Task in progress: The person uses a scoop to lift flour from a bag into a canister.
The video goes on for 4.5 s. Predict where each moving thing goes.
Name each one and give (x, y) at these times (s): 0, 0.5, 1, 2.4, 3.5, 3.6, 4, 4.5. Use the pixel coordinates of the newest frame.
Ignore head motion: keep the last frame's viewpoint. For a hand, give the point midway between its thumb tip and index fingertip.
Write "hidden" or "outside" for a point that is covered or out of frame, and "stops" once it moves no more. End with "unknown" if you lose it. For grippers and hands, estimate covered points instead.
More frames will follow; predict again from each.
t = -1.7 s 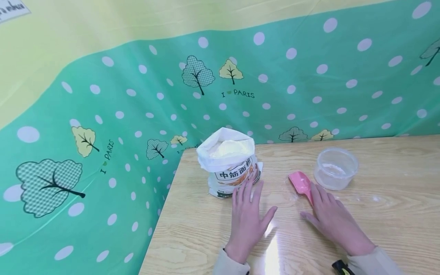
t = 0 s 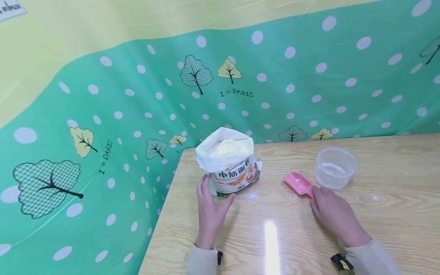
pink plastic scoop: (300, 185) (299, 186) (298, 188) (292, 181) (285, 163) (285, 162) (282, 158) (275, 151)
left hand: (220, 185) (217, 179) (219, 178) stops
right hand: (312, 200) (315, 198) (313, 196) (304, 187) (298, 169) (298, 168) (295, 164) (287, 157)

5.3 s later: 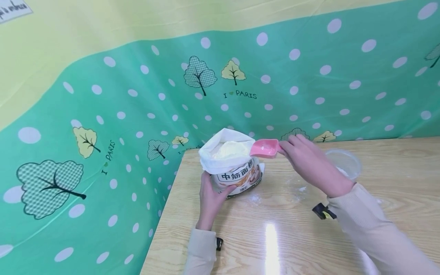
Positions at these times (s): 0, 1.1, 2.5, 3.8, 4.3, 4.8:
pink plastic scoop: (267, 148) (260, 147) (251, 146) (240, 148) (235, 148) (231, 148)
right hand: (278, 152) (271, 147) (259, 141) (241, 153) (237, 152) (236, 153)

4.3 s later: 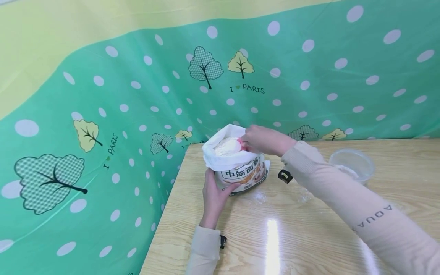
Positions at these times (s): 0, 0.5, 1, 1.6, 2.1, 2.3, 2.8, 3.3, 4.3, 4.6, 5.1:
pink plastic scoop: (240, 144) (236, 144) (240, 143) (243, 143) (246, 141) (247, 141) (252, 139) (256, 137) (275, 136) (281, 138) (294, 138)
right hand: (243, 149) (241, 150) (244, 144) (252, 141) (256, 138) (257, 136) (261, 138) (268, 136) (289, 137) (294, 139) (308, 142)

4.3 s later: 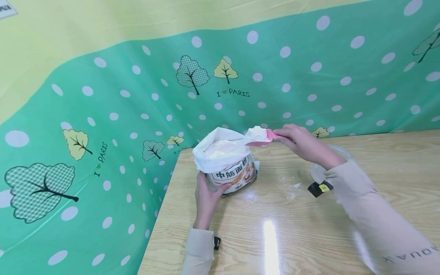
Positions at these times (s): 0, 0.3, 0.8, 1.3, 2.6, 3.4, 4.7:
pink plastic scoop: (261, 137) (266, 138) (279, 137) (295, 134) (334, 138) (348, 147) (353, 155)
right hand: (274, 137) (279, 139) (292, 140) (310, 137) (354, 142) (368, 149) (368, 156)

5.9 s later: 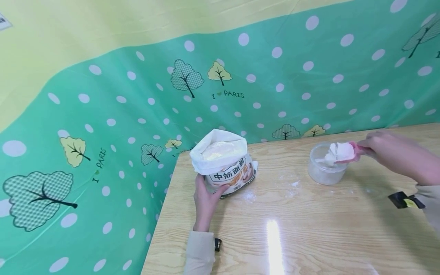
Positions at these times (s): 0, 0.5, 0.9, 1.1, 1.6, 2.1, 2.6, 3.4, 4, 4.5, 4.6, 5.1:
pink plastic scoop: (345, 152) (343, 153) (342, 152) (343, 152) (346, 150) (349, 150) (347, 149) (321, 139) (297, 134) (284, 134) (281, 134) (267, 135)
right hand: (359, 154) (357, 156) (355, 154) (355, 154) (361, 151) (363, 151) (364, 149) (336, 140) (312, 135) (296, 134) (293, 134) (277, 135)

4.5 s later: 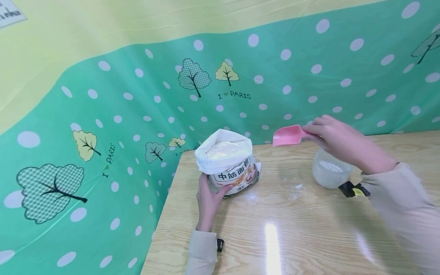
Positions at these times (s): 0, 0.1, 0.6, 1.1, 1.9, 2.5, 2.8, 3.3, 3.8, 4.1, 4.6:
pink plastic scoop: (290, 136) (287, 135) (273, 137) (265, 137) (252, 139) (244, 142) (242, 142) (236, 143) (231, 144) (229, 146) (223, 149)
right hand: (303, 136) (300, 136) (283, 136) (273, 136) (260, 139) (253, 139) (251, 139) (243, 143) (238, 144) (230, 149) (222, 149)

